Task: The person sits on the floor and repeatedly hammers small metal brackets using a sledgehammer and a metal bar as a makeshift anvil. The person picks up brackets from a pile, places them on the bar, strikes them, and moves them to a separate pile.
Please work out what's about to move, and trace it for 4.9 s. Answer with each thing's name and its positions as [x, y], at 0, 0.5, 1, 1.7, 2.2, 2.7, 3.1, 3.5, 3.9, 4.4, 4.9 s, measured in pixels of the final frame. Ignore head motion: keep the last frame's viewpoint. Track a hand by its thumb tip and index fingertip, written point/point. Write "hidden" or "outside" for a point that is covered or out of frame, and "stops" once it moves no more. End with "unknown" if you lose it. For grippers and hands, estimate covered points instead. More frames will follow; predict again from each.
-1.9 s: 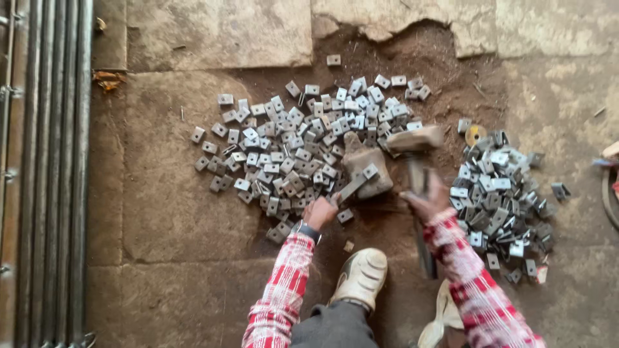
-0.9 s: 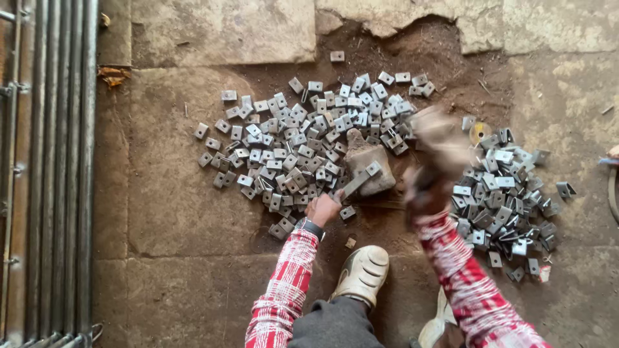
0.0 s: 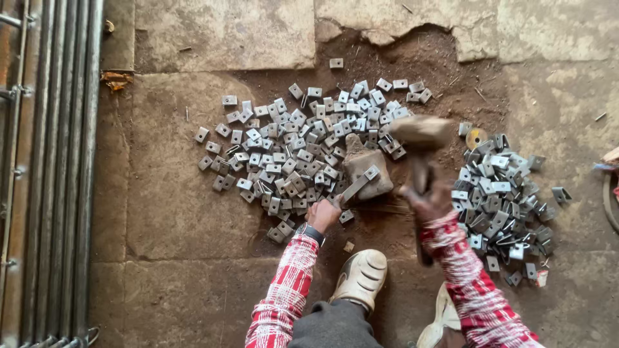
sledgehammer: [421, 169] [402, 211] [399, 247] [407, 233] [407, 239] stops
flat metal bar: [353, 189] [352, 191] [360, 173] [301, 214] hidden hidden hidden hidden hidden [250, 238] [297, 221]
small folded metal bracket: [371, 173] [370, 174] [369, 147] hidden hidden hidden hidden hidden hidden hidden hidden
left hand: [339, 195]/[327, 207] [339, 197]/[330, 211] [355, 190]/[360, 198] [298, 259]/[304, 260] [305, 271]/[308, 275] [305, 266]/[301, 264] [298, 249]/[294, 254] [292, 253]/[290, 252] [296, 261]/[297, 261] [246, 265]/[248, 269] [226, 251]/[228, 251]
right hand: [403, 184]/[419, 166] [388, 230]/[409, 211] [395, 238]/[404, 231] [419, 197]/[424, 191] [403, 229]/[410, 223] [409, 230]/[412, 227] [423, 230]/[424, 227] [433, 223]/[433, 219] [420, 226]/[424, 221] [505, 191]/[509, 156] [527, 205]/[544, 184]

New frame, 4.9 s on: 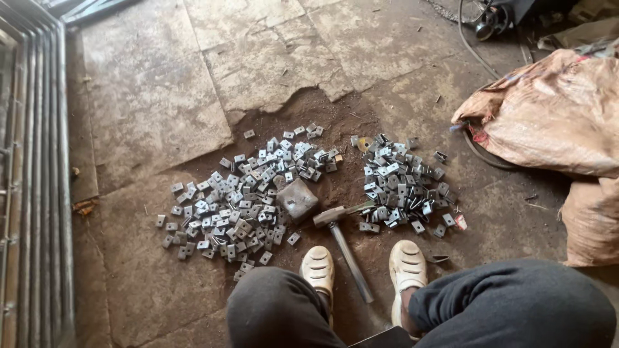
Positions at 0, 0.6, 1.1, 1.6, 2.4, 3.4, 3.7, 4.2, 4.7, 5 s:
sledgehammer: [339, 239] [339, 239] [339, 239] [339, 239] [339, 239] [339, 239] [339, 239] [339, 233] [326, 116] [307, 183]
flat metal bar: [222, 231] [259, 200] [260, 233] [261, 218] [275, 218] [285, 213] stops
small folded metal bracket: hidden hidden hidden [355, 171] [299, 194] [299, 199] [295, 193] stops
left hand: [166, 262]/[171, 268] [242, 219]/[248, 227] [254, 256]/[260, 263] [256, 237]/[261, 244] [267, 232]/[268, 241] [273, 218]/[270, 239] [273, 215]/[270, 234] [275, 216]/[273, 234] stops
right hand: [374, 163]/[376, 147] [320, 184]/[321, 174] [360, 197]/[367, 190] [355, 181]/[354, 174] [304, 196]/[301, 187] [307, 198]/[295, 193] [335, 231]/[348, 216] [335, 241]/[336, 242] [316, 127]/[325, 114] [313, 196]/[319, 183]

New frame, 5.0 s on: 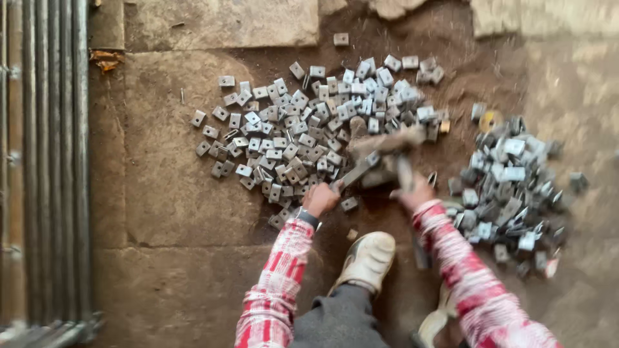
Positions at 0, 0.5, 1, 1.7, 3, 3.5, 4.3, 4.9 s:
sledgehammer: [404, 174] [480, 149] [485, 148] [449, 172] [395, 239] [403, 231] stops
flat metal bar: [352, 175] [352, 177] [353, 179] [353, 179] [340, 170] [340, 182] [343, 184] [350, 180]
small folded metal bracket: hidden hidden hidden hidden hidden [452, 187] [390, 158] [376, 159]
left hand: [339, 186]/[328, 196] [340, 184]/[329, 197] [339, 186]/[328, 198] [341, 187]/[329, 197] [335, 176]/[341, 193] [332, 197]/[330, 216] [333, 199]/[332, 215] [336, 188]/[329, 206]
right hand: [397, 181]/[411, 166] [422, 164]/[447, 155] [438, 182]/[462, 167] [407, 185]/[434, 166] [386, 248]/[401, 239] [449, 193]/[461, 189] [389, 156]/[396, 152] [379, 160]/[374, 148]

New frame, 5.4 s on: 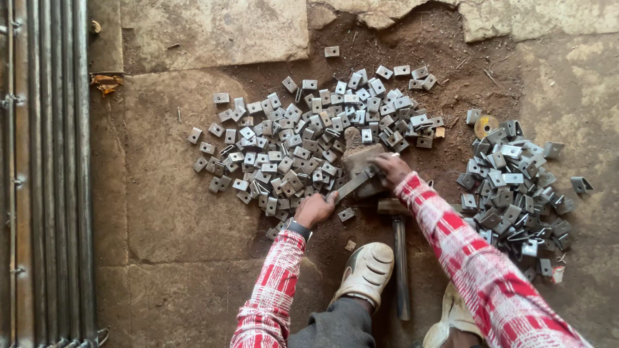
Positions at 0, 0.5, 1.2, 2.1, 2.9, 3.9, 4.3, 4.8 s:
sledgehammer: [399, 244] [401, 243] [564, 197] [411, 184] [416, 176] [394, 193] [414, 245] [403, 244]
left hand: [336, 192]/[325, 213] [337, 195]/[326, 209] [337, 198]/[327, 212] [341, 197]/[329, 209] [345, 201]/[334, 210] [344, 200]/[334, 211] [343, 202]/[342, 219] [332, 204]/[337, 218]
right hand: [380, 171]/[369, 157] [389, 240]/[402, 233] [503, 153]/[557, 135] [392, 197]/[413, 172] [404, 194]/[427, 168] [392, 205]/[409, 181] [396, 250]/[413, 233] [406, 232]/[416, 233]

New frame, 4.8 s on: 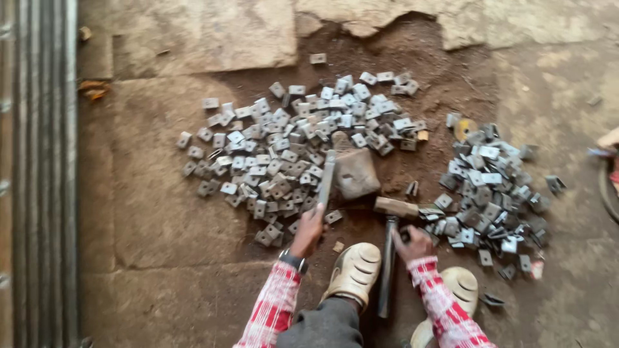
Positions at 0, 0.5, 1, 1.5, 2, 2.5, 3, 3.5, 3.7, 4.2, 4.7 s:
sledgehammer: [391, 242] [392, 241] [392, 241] [392, 241] [392, 241] [393, 240] [453, 189] [388, 184] [425, 155] [386, 183] [395, 182]
flat metal bar: [326, 184] [333, 196] [327, 195] [338, 192] [338, 188] [341, 189] [341, 191] stops
small folded metal bracket: [412, 189] [419, 182] [364, 171] [360, 171] stops
left hand: [320, 205]/[326, 220] [321, 217]/[319, 228] [315, 213]/[315, 224] [323, 202]/[322, 219] [323, 193]/[315, 215] [325, 195]/[316, 210] [326, 196]/[317, 209] stops
right hand: [393, 230]/[403, 231] [423, 184]/[430, 172] [373, 173]/[369, 168] [364, 175]/[358, 164] [363, 170]/[354, 159] [384, 245]/[400, 239] [424, 216]/[438, 196] [382, 199]/[394, 177] [414, 178]/[427, 161] [383, 204]/[401, 174] [385, 188]/[399, 170]

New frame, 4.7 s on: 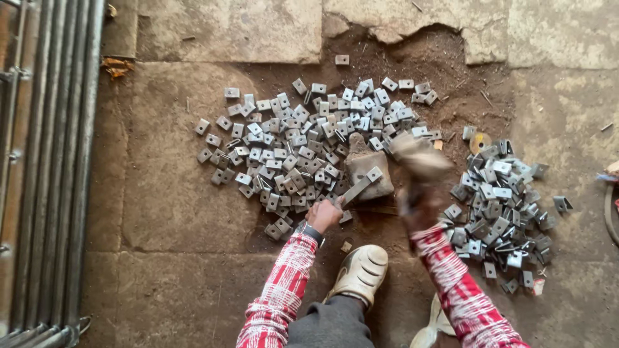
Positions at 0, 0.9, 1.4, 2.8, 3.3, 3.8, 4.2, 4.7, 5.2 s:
sledgehammer: [419, 184] [442, 163] [407, 204] [400, 235] stops
flat metal bar: [354, 191] [353, 187] [353, 185] [334, 189] [343, 192] [351, 183] [349, 181] stops
small folded metal bracket: hidden hidden hidden [439, 199] [376, 166] [372, 167] stops
left hand: [341, 195]/[328, 205] [340, 194]/[328, 205] [340, 195]/[329, 206] [324, 211]/[323, 227] [331, 207]/[324, 220] [337, 190]/[330, 208] [334, 185]/[321, 204] stops
right hand: [402, 189]/[419, 172] [419, 180]/[436, 167] [393, 223]/[412, 204] [432, 206]/[442, 204] [378, 174]/[380, 159] [377, 175]/[370, 157] [378, 167]/[372, 153] [381, 177]/[373, 157] [374, 170]/[365, 158]

